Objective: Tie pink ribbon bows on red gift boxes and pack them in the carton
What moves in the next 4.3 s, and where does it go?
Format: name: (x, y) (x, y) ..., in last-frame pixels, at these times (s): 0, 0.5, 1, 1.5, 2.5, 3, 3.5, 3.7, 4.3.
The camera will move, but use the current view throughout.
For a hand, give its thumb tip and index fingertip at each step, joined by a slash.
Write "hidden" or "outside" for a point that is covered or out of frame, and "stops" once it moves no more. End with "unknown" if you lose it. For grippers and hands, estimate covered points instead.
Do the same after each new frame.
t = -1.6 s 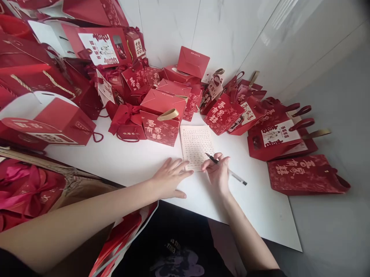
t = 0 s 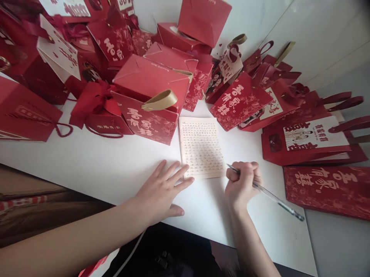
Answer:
black and clear pen: (266, 192) (246, 174) (227, 164) stops
red gift box with ribbon bow: (101, 110) (101, 110) (101, 110) (101, 110) (101, 110) (104, 117) (63, 114) outside hidden
left hand: (188, 211)/(193, 180) (186, 219)/(192, 181) (171, 215)/(186, 181) (165, 211)/(185, 181) (125, 140)/(134, 141) (110, 130)/(82, 97) (63, 118)/(24, 62) unknown
right hand: (245, 164)/(246, 178) (246, 163)/(242, 152) (273, 190)/(264, 181) (251, 191)/(243, 188) unknown

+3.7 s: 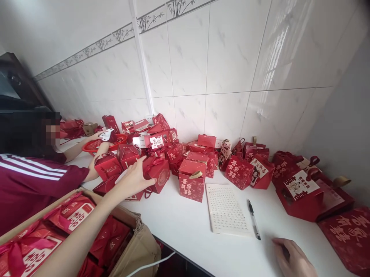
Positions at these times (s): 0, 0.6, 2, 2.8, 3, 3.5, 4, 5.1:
black and clear pen: (254, 219) (254, 219) (254, 219) (254, 219) (256, 216) (250, 216) (248, 228) (240, 218)
red gift box with ribbon bow: (156, 173) (201, 203) (43, 225) (84, 231) (88, 222) hidden hidden hidden
left hand: (155, 179)/(146, 157) (188, 224)/(188, 173) (4, 235)/(51, 222) (84, 242)/(64, 228) (84, 239)/(75, 213) (195, 230)/(196, 211) (213, 248)/(224, 232) (217, 255)/(226, 233)
right hand: (275, 244)/(273, 243) (213, 219)/(230, 187) unknown

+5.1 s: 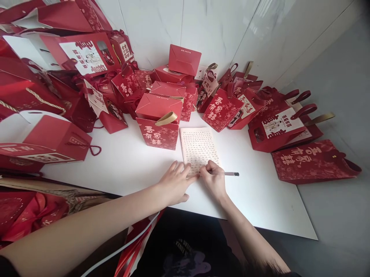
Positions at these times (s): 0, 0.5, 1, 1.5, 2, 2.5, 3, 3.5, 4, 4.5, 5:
black and clear pen: (224, 174) (239, 177) (228, 177) (252, 183) stops
red floral gift bag with gold handle: (158, 133) (158, 133) (164, 137) (161, 134) (167, 141) (173, 144) (174, 143) (183, 150) outside (294, 77) (294, 77)
red gift box with window and white label: (160, 108) (160, 108) (160, 108) (160, 108) (160, 108) (184, 116) (215, 106) (253, 93) stops
red gift bag with cartoon couple picture: (168, 91) (168, 91) (168, 91) (168, 91) (168, 91) (168, 91) (168, 91) (168, 91) (168, 91) (157, 113) (165, 118)
left hand: (187, 195)/(197, 176) (187, 198)/(198, 176) (168, 134)/(173, 127) (160, 130)/(151, 108) (162, 131)/(159, 117) (165, 138)/(168, 136) (162, 136)/(167, 134) (171, 146)/(176, 141) (168, 143)/(179, 132) (171, 156)/(176, 159) (171, 154)/(175, 156)
right hand: (203, 168)/(211, 175) (221, 158)/(222, 167) (225, 161)/(221, 153) (252, 161)/(251, 151) (205, 140)/(205, 124) (197, 127)/(185, 100) unknown

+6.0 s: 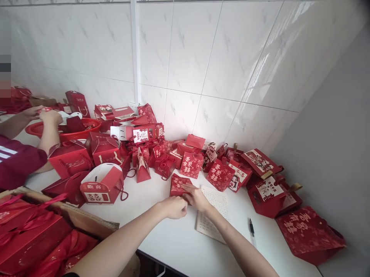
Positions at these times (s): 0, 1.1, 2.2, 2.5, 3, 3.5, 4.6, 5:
small red floral gift bag: (180, 185) (234, 154) stops
red gift box with ribbon bow and gold emblem: (164, 168) (163, 167) (184, 206) (185, 204) (184, 206) (182, 208) (187, 217) (186, 220)
left hand: (184, 213)/(185, 216) (181, 208)/(182, 210) (176, 198)/(172, 197) (180, 209)/(174, 214) (173, 200)/(183, 195) (178, 199)/(176, 202) (182, 210)/(183, 211) (184, 209)/(183, 211)
right hand: (185, 193)/(179, 187) (162, 171)/(170, 156) (189, 218)/(196, 198) (175, 218)/(174, 205) (172, 219)/(175, 207) (169, 217)/(174, 208) (183, 240)/(181, 246) (212, 219)/(208, 224)

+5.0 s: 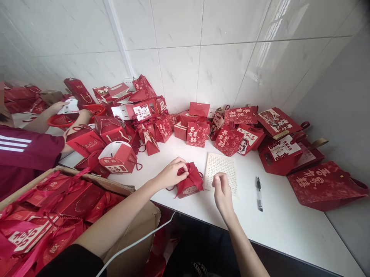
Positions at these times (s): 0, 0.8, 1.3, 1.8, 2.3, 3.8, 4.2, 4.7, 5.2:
left hand: (187, 173)/(186, 174) (178, 168)/(179, 167) (182, 173)/(177, 175) (181, 169)/(178, 168) (182, 168)/(182, 165) (188, 175)/(187, 175) stops
right hand: (213, 178)/(210, 183) (188, 170)/(185, 167) (195, 169)/(199, 172) (182, 184)/(182, 174) (188, 186)/(185, 188) (182, 194)/(177, 194) (182, 195)/(175, 196) (200, 192)/(197, 196) (191, 190)/(191, 204)

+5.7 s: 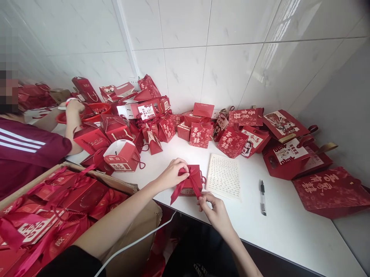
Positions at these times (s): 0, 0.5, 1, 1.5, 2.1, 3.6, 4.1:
red gift box with ribbon bow and gold emblem: (189, 181) (189, 181) (188, 182) (194, 179) (201, 181) (204, 182) (204, 180)
left hand: (188, 174)/(188, 175) (188, 174)/(188, 174) (184, 167)/(181, 169) (183, 163)/(184, 167) (186, 168)/(187, 171) (196, 170)/(197, 168) (200, 177)/(202, 178)
right hand: (199, 197)/(201, 211) (207, 197)/(210, 209) (190, 167)/(191, 169) (197, 165)/(201, 172) (207, 168)/(211, 174) (205, 196)/(206, 190) (200, 194)/(195, 192)

